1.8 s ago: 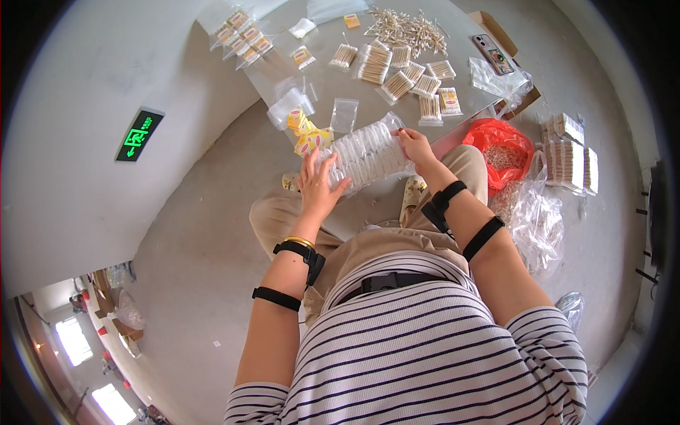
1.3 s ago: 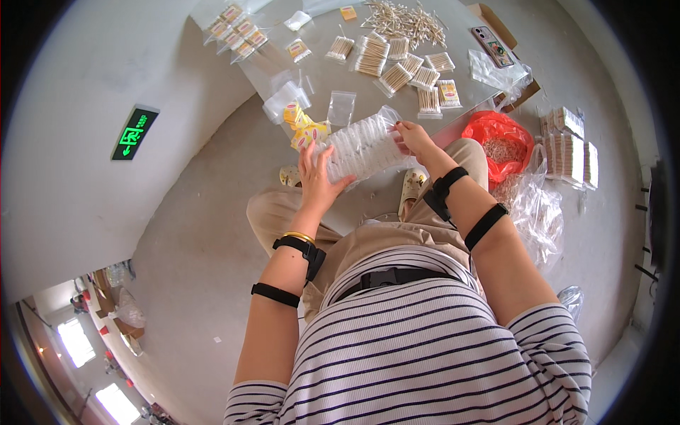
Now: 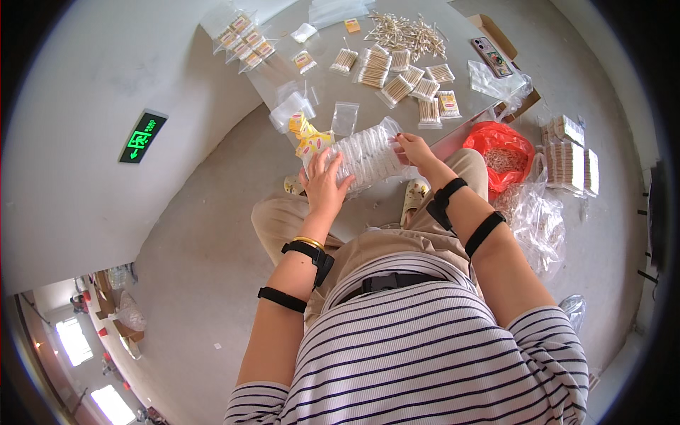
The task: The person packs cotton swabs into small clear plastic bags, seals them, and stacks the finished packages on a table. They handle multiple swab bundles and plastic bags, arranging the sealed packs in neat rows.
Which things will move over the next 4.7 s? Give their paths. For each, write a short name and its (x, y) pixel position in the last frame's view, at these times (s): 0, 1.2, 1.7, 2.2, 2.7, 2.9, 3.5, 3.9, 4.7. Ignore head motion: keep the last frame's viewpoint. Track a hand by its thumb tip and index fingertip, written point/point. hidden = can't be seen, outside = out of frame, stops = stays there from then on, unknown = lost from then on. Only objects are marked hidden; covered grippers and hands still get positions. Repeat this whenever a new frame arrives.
left hand: (351, 179)/(339, 156) (355, 181)/(346, 151) (358, 178)/(347, 149) (361, 177)/(349, 148) (361, 178)/(350, 150) (360, 178)/(350, 150) (366, 172)/(358, 149) (369, 171)/(366, 148) (351, 164)/(318, 138)

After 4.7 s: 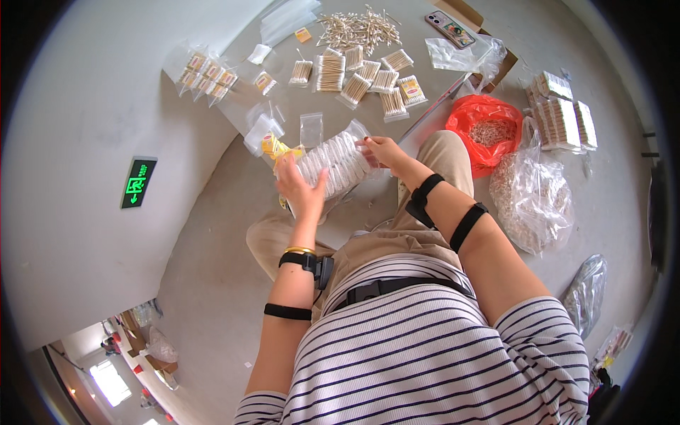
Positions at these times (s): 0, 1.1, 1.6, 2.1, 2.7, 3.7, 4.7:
large clear bag of cotton swab packs: (329, 166) (310, 161) (314, 180) (301, 187) (294, 215) (284, 158) (312, 177)
left hand: (326, 174)/(288, 156) (304, 208)/(288, 187) (311, 255)/(258, 214) (303, 258)/(245, 231) (294, 272)/(245, 257) (319, 209)/(276, 185) (283, 172)/(282, 170)
right hand: (363, 138)/(354, 144) (355, 110)/(351, 110) (378, 77)/(354, 66) (370, 66)/(345, 49) (349, 75)/(312, 60) (273, 102)/(271, 103) (319, 199)/(292, 181)

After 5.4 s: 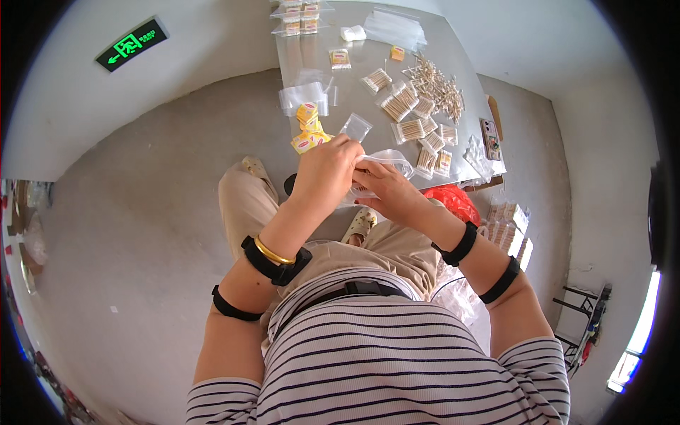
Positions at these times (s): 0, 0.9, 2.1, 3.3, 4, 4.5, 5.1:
large clear bag of cotton swab packs: (372, 176) (366, 199) (360, 171) (357, 172) (373, 173) (386, 183) (384, 183)
left hand: (354, 157)/(356, 156) (389, 216)/(379, 213) (388, 171)/(382, 177) (364, 166)/(337, 142) (323, 157)/(335, 155) (344, 165)/(338, 171) (343, 164)/(339, 171)
right hand: (361, 205)/(346, 173) (391, 221)/(385, 179) (396, 187)/(387, 172) (369, 189)/(366, 162) (387, 151)/(369, 152) (402, 162)/(380, 165) (396, 161)/(375, 167)

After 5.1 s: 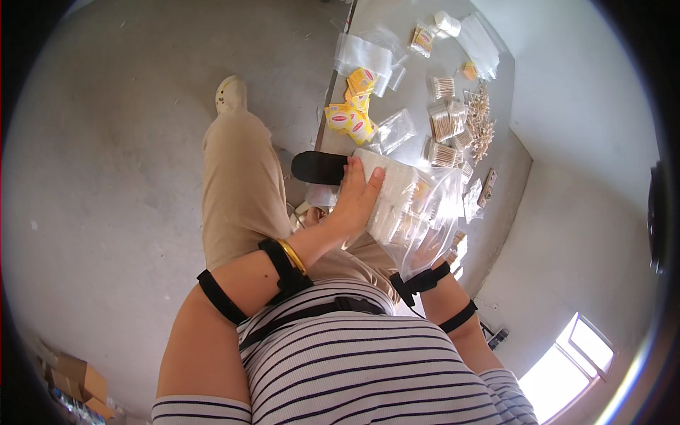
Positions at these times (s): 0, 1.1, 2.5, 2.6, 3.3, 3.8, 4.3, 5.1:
large clear bag of cotton swab packs: (404, 205) (395, 188) (377, 184) (377, 186) (403, 210) (412, 214) stops
left hand: (376, 168)/(354, 159) (400, 154)/(399, 142) (406, 155)/(395, 146) (410, 157)/(397, 149) (432, 172)/(424, 151) (383, 212)/(388, 197) (381, 197)/(384, 188) (387, 187)/(383, 182)
right hand: (426, 190)/(397, 178) (440, 163)/(395, 150) (418, 168)/(421, 149) (420, 173)/(434, 152) (432, 199)/(434, 188) (439, 208)/(443, 198) (445, 211)/(447, 202) (445, 216)/(446, 213)

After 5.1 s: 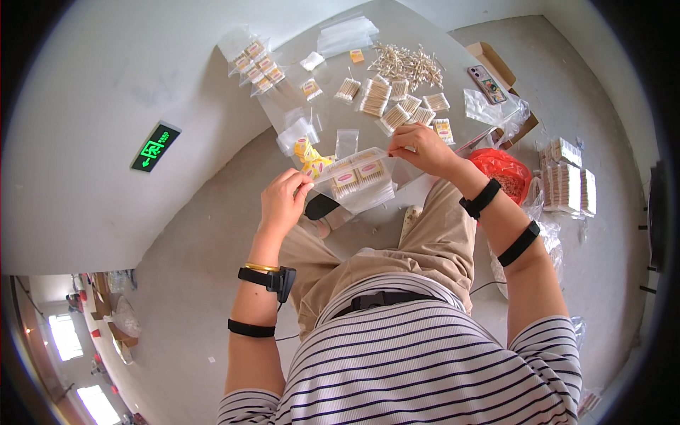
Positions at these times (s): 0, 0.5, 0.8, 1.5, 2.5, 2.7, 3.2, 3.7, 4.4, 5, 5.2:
left hand: (312, 184)/(307, 184) (311, 181)/(306, 176) (349, 174)/(343, 163) (349, 175)/(343, 172) (349, 175)/(344, 172) (348, 176)/(343, 171) (348, 174)/(342, 169) (347, 174)/(344, 174) (345, 174)/(342, 171) (353, 171)/(350, 170) (355, 171)/(351, 168)
right hand: (394, 154)/(394, 151) (391, 153)/(389, 152) (391, 153)/(390, 151) (391, 153)/(389, 152) (390, 153)/(390, 152) (390, 154)/(390, 152) (389, 153)/(389, 151) (389, 154)/(388, 152) (367, 166)/(370, 163) stops

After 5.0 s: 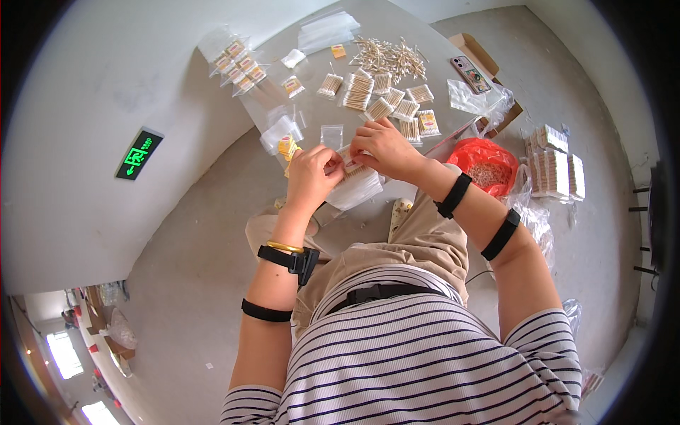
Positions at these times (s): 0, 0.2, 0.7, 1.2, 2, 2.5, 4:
left hand: (341, 166)/(337, 165) (342, 166)/(338, 163) (343, 164)/(338, 162) (341, 164)/(336, 162) (343, 160)/(338, 159) (320, 172)/(314, 170) (324, 169)/(320, 168)
right hand: (358, 160)/(358, 155) (358, 159)/(359, 155) (363, 155)/(365, 153) (368, 154)/(369, 150) (370, 151)/(371, 147) (375, 148)/(376, 144) (359, 151)/(366, 155)

